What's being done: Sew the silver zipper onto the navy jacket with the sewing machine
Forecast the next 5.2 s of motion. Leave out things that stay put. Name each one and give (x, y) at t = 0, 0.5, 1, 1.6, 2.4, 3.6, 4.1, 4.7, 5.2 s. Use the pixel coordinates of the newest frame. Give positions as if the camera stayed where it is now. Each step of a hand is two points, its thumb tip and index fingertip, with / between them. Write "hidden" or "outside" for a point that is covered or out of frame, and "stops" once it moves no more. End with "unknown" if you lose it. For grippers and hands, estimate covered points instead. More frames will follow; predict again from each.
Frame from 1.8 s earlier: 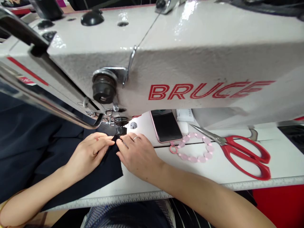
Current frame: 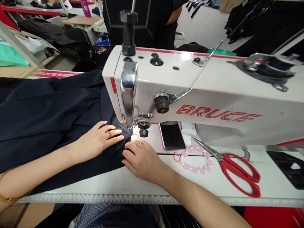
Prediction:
navy jacket: (55, 120) (59, 119) (65, 114) (60, 114) (63, 114) (64, 112) (62, 114) stops
left hand: (102, 140)/(123, 138) (116, 148)/(128, 143) (115, 141)/(129, 135) (118, 146)/(123, 143) (115, 137)/(115, 140) (124, 127)/(122, 128) (120, 133)/(124, 131) (123, 142)/(128, 141) (124, 139)/(127, 139)
right hand: (123, 160)/(126, 157) (126, 159)/(125, 160) (140, 128)/(138, 136) (137, 131)/(138, 139) (129, 141)/(129, 143) (130, 141)/(129, 139) (130, 143)/(129, 139) (128, 151)/(130, 152) (126, 148)/(130, 151)

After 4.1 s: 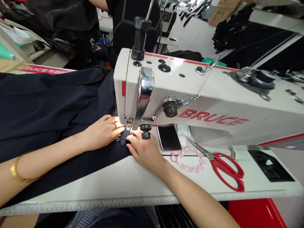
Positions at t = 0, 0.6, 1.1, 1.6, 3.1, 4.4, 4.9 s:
navy jacket: (57, 114) (54, 116) (56, 115) (58, 116) (45, 107) outside outside
left hand: (119, 135)/(123, 132) (123, 144)/(128, 143) (124, 141)/(126, 141) (123, 143)/(127, 142) (124, 128)/(120, 130) (50, 201)/(69, 176) (59, 200)/(61, 177)
right hand: (129, 144)/(128, 141) (127, 153)/(129, 154) (126, 151)/(129, 153) (128, 148)/(128, 141) (140, 129)/(134, 133) (99, 207)/(83, 204) outside

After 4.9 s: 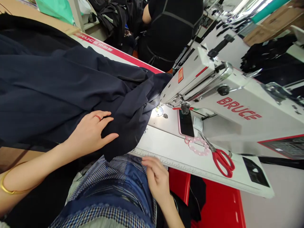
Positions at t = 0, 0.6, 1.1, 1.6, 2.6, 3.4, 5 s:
navy jacket: (76, 89) (70, 100) (74, 100) (79, 98) (83, 102) (85, 103) hidden
red-handled scissors: (217, 156) (217, 156) (217, 156) (217, 156) (217, 157) (157, 172) (224, 154)
left hand: (117, 135)/(116, 122) (133, 136)/(133, 135) (121, 149)/(130, 126) (128, 150)/(134, 147) (120, 157)/(123, 158) (122, 150)/(124, 150) unknown
right hand: (149, 165)/(141, 163) (147, 131)/(142, 129) (158, 156)/(158, 148) (158, 154)/(162, 147) (221, 168)/(222, 162) (161, 177)/(163, 171) (223, 155)/(218, 148)

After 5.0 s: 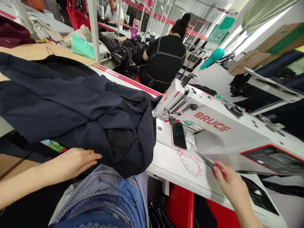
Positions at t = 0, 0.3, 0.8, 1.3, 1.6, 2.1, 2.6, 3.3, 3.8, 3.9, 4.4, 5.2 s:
navy jacket: hidden (88, 108) (92, 102) (88, 114) (87, 115) (92, 109) (88, 110) (82, 104) (90, 103) (94, 103) (98, 104) (95, 105)
right hand: (213, 168)/(209, 161) (134, 151)/(137, 136) (133, 146)/(139, 133) (143, 104)/(152, 97) (142, 103)/(146, 95) (135, 100)/(137, 97) (127, 101)/(126, 100) (128, 155)/(122, 155) (126, 160)/(122, 155) (126, 160)/(122, 154) (133, 169)/(127, 165) (133, 155)/(126, 149)

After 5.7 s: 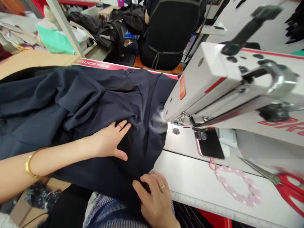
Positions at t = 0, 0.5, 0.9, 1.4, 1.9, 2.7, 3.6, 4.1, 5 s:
navy jacket: (83, 124) (77, 123) (30, 120) (25, 117) (32, 114) (1, 117) (22, 121) (20, 122) (46, 133)
left hand: (127, 159)/(132, 129) (123, 171)/(132, 144) (73, 136)/(86, 131) (32, 133)/(21, 117) (77, 129)/(85, 124) (54, 122)/(72, 129) (58, 144)/(58, 145) (58, 149)/(59, 151) (83, 205)/(90, 206)
right hand: (147, 187)/(134, 182) (148, 186)/(135, 181) (115, 151)/(107, 145) (113, 94)/(113, 83) (112, 120)/(110, 114) (112, 113)/(118, 119) (117, 117)/(121, 122) (115, 128)/(118, 132) (142, 148)/(136, 151)

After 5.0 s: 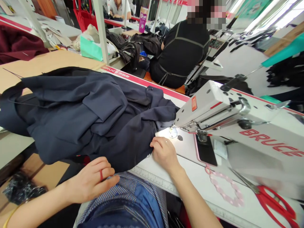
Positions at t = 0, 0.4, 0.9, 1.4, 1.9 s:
navy jacket: (90, 117) (91, 118) (99, 117) (96, 115) (87, 116)
left hand: (111, 177)/(118, 179) (120, 150)/(123, 140) (130, 148)/(135, 140) (170, 166)/(168, 171) unknown
right hand: (157, 144)/(150, 146) (153, 145)/(144, 137) (172, 189)/(160, 176) (124, 196)/(123, 188) (136, 167)/(134, 173)

